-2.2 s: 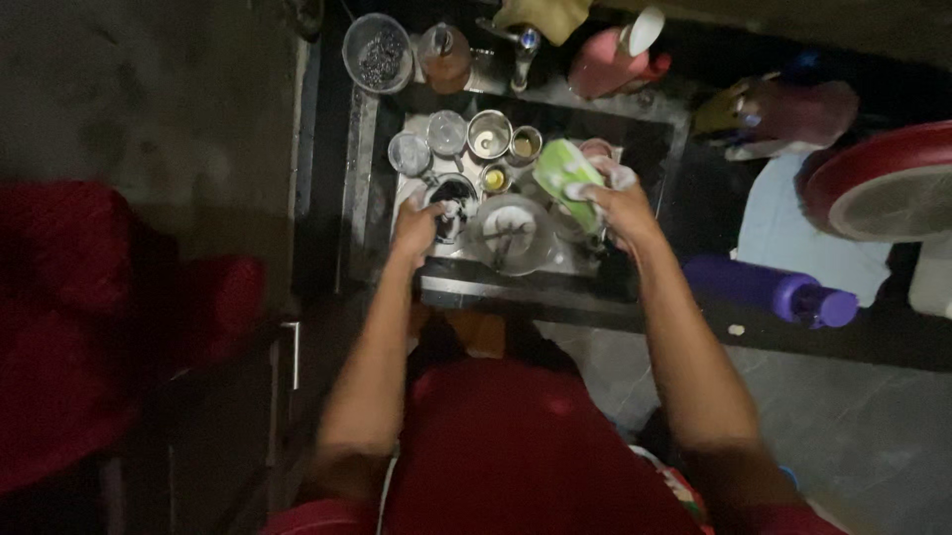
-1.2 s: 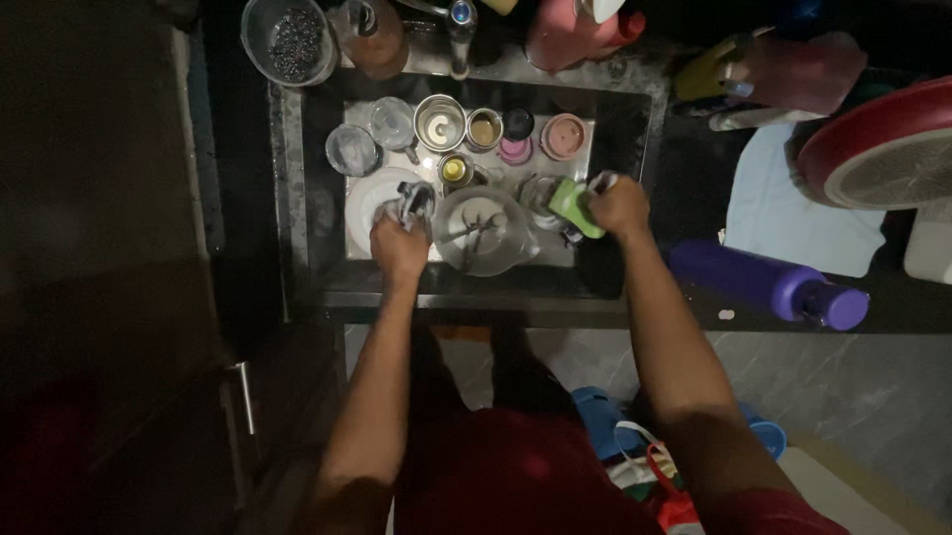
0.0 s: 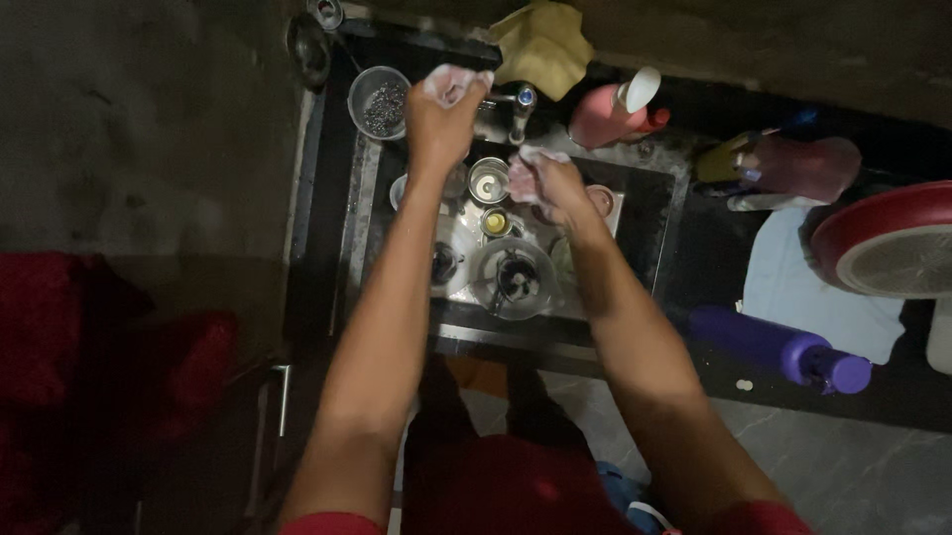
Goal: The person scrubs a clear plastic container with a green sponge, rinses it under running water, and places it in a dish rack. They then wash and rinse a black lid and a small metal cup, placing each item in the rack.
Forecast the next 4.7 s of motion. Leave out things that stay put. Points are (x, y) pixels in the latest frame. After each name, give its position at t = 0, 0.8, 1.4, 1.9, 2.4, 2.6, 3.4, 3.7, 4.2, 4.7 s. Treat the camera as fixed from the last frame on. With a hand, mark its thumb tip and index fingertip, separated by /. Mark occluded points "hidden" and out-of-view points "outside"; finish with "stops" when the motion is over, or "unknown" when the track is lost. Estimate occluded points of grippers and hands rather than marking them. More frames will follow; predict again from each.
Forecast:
small black bowl: (442, 263) (442, 263) (442, 263) (442, 263) (442, 263) (442, 263) (436, 257) (432, 257) (429, 242) (452, 241)
left hand: (486, 79)/(481, 90) (485, 150)/(500, 151) (488, 135)/(498, 137) (510, 117)/(544, 137) (487, 120)/(495, 120) (506, 112)/(527, 109) (458, 265)/(434, 241) (445, 262)/(420, 242) (432, 252)/(410, 226) (440, 256)/(437, 235)
right hand: (519, 142)/(505, 153) (476, 121)/(470, 144) (481, 123)/(472, 138) (520, 170)/(517, 166) (481, 123)/(477, 102) (535, 123)/(525, 109) (482, 122)/(471, 121) (490, 133)/(487, 145) (473, 186)/(470, 197) (457, 225)/(455, 226)

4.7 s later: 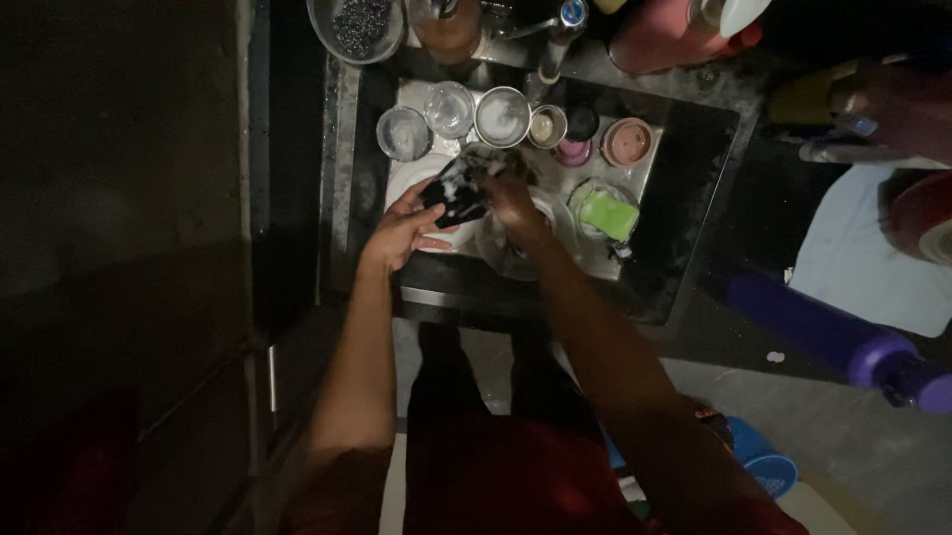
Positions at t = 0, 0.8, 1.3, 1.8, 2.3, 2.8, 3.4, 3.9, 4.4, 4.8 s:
small black bowl: (455, 193) (506, 124) (545, 112) (522, 113) (520, 111) (525, 113) (515, 113) (532, 115) (512, 102) (521, 108)
chrome tap lever: (531, 28) (531, 28) (531, 28) (531, 28) (515, 17) (525, 25) stops
left hand: (440, 207)/(437, 179) (457, 107)/(470, 106) (516, 53)/(528, 46) (494, 72)/(535, 85) (499, 62)/(553, 72) (506, 61)/(526, 55) (487, 102)/(498, 61) (496, 69)/(524, 79) (478, 59)/(501, 72) (514, 66)/(520, 84)
right hand: (462, 170)/(459, 169) (502, 42)/(489, 57) (566, 92)/(540, 99) (576, 60)/(584, 67) (500, 26)/(498, 9) (520, 74)/(541, 78) (546, 68)/(511, 61) (505, 140)/(543, 70) (538, 85)/(528, 59) (501, 132)/(523, 127)

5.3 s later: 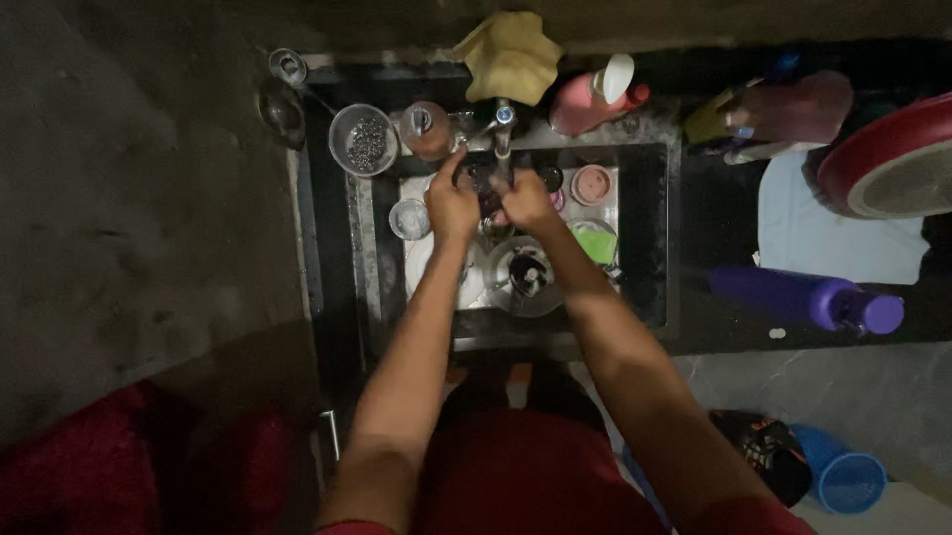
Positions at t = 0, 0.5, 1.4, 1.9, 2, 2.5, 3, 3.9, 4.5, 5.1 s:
small black bowl: (482, 181) (485, 187) (486, 183) (495, 183) (496, 177) (497, 172) (484, 180) (486, 187) (487, 179) (512, 185)
small black bowl: (440, 268) (440, 268) (440, 268) (440, 268) (440, 268) (440, 268) (440, 268) (440, 268) (445, 264) (464, 216)
left hand: (466, 173)/(465, 146) (463, 174)/(464, 153) (459, 162)/(472, 164) (461, 152)/(484, 157) (463, 147)/(484, 152) (468, 168)/(472, 155) (456, 158)/(483, 153) (465, 165)/(458, 153) (468, 274)/(448, 238) (477, 236)/(459, 197)
right hand: (481, 172)/(487, 182) (491, 174)/(479, 155) (508, 166)/(509, 148) (503, 180)/(493, 173) (502, 177)/(495, 166) (509, 169)/(498, 165) (500, 171)/(521, 177) (503, 147)/(474, 154) (510, 150)/(476, 156) (500, 194)/(510, 163)

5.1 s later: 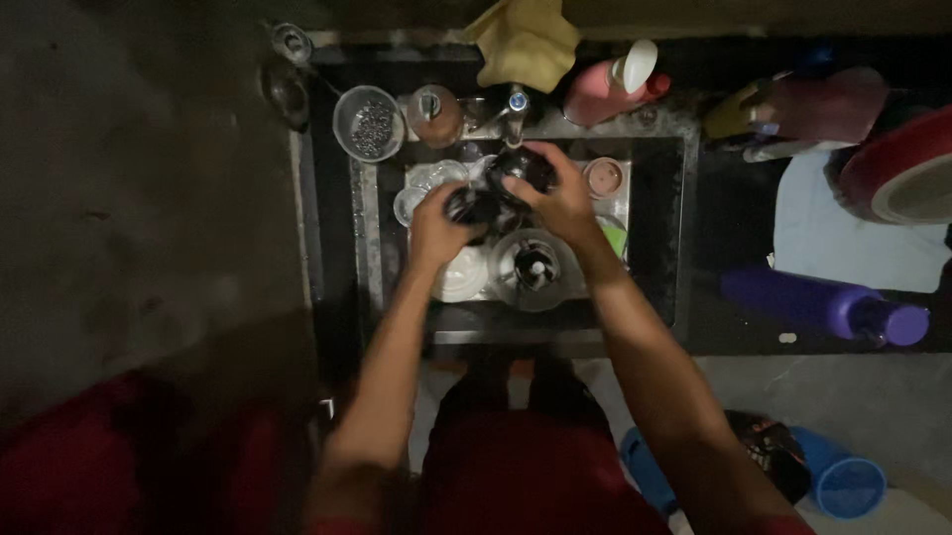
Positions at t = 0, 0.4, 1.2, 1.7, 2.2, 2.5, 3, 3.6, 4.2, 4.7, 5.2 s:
small black bowl: (521, 175) (573, 200) (637, 164) outside hidden hidden hidden hidden hidden hidden hidden
small black bowl: (470, 207) (521, 165) (508, 160) (508, 169) (507, 177) (507, 181) (524, 183) (518, 192) (518, 170) (494, 183) (514, 181)
left hand: (482, 227)/(465, 186) (526, 186)/(510, 135) (510, 163)/(473, 126) unknown
right hand: (508, 184)/(519, 152) (553, 209)/(589, 170) (634, 201)/(660, 140) outside outside outside (520, 170)/(531, 145) (533, 170)/(542, 156) (546, 148)/(526, 152) (495, 200)/(498, 169) (496, 229)/(507, 211)

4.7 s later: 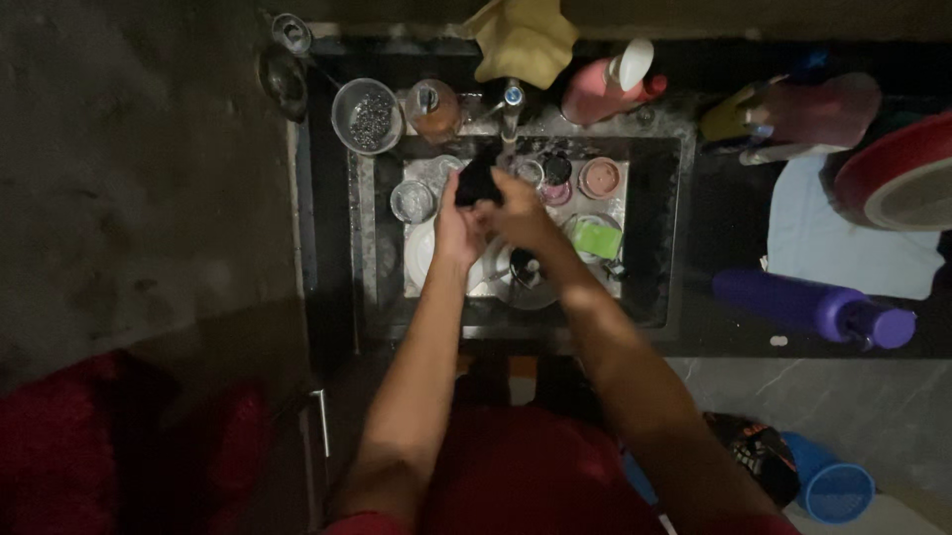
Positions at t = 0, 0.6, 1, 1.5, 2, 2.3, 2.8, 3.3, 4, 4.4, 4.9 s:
small black bowl: (479, 181) (498, 179) (504, 180) (472, 177) (482, 174) (464, 176) (456, 170) (492, 159) (505, 164) (502, 171) (495, 173)
left hand: (470, 180)/(472, 173) (466, 155)/(511, 163) (464, 148)/(498, 154) (439, 161)/(446, 139) (440, 155)/(463, 140) (414, 157)/(442, 140) (417, 160)/(437, 141) (453, 142)/(477, 132) (496, 185)/(499, 167) (486, 158)/(506, 166) (464, 147)/(484, 147)
right hand: (480, 199)/(485, 168) (480, 228)/(493, 210) (480, 225)/(492, 201) (494, 177)/(507, 188) (484, 161)/(487, 168) (476, 171)/(480, 179) (485, 166)/(480, 180) (527, 152)/(523, 152) (495, 186)/(511, 139) (498, 142)/(518, 148) (521, 147)/(501, 146)

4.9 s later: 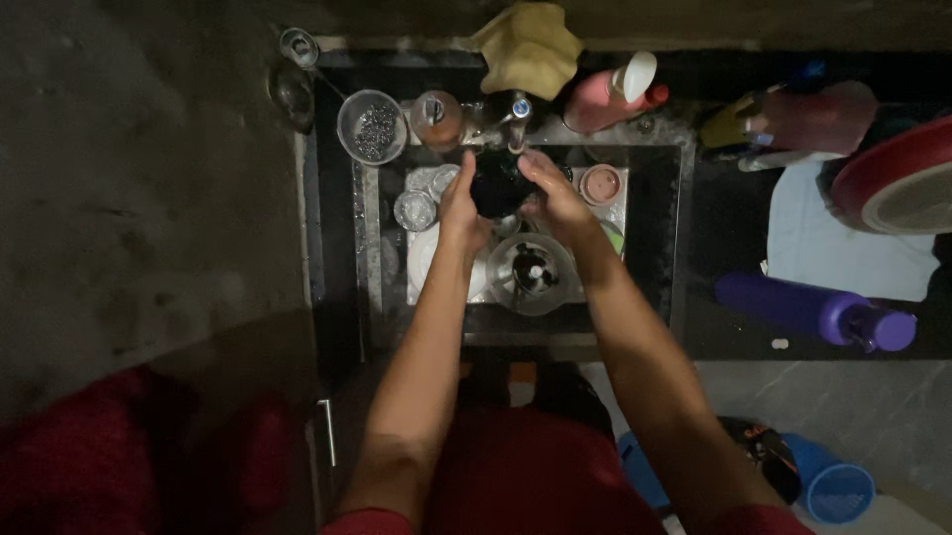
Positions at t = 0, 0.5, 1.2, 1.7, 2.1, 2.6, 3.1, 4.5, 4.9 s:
small black bowl: (500, 181) (494, 181) (499, 170) (503, 174) (505, 186) (494, 189) (482, 187) (508, 172) (545, 190)
left hand: (469, 156)/(489, 155) (456, 156)/(472, 160) (459, 141)/(481, 156) (464, 151)/(485, 173) (477, 154)/(496, 165) (494, 189)/(496, 191) (451, 170)/(483, 168) (483, 154)/(475, 138) (527, 153)/(527, 153)
right hand: (527, 156)/(507, 155) (487, 175)/(498, 156) (481, 216)/(489, 187) (491, 219)/(496, 202) (511, 169)/(529, 167) (507, 177)/(508, 154) (482, 142)/(487, 142) (539, 146)/(501, 148) (555, 162)/(530, 159)

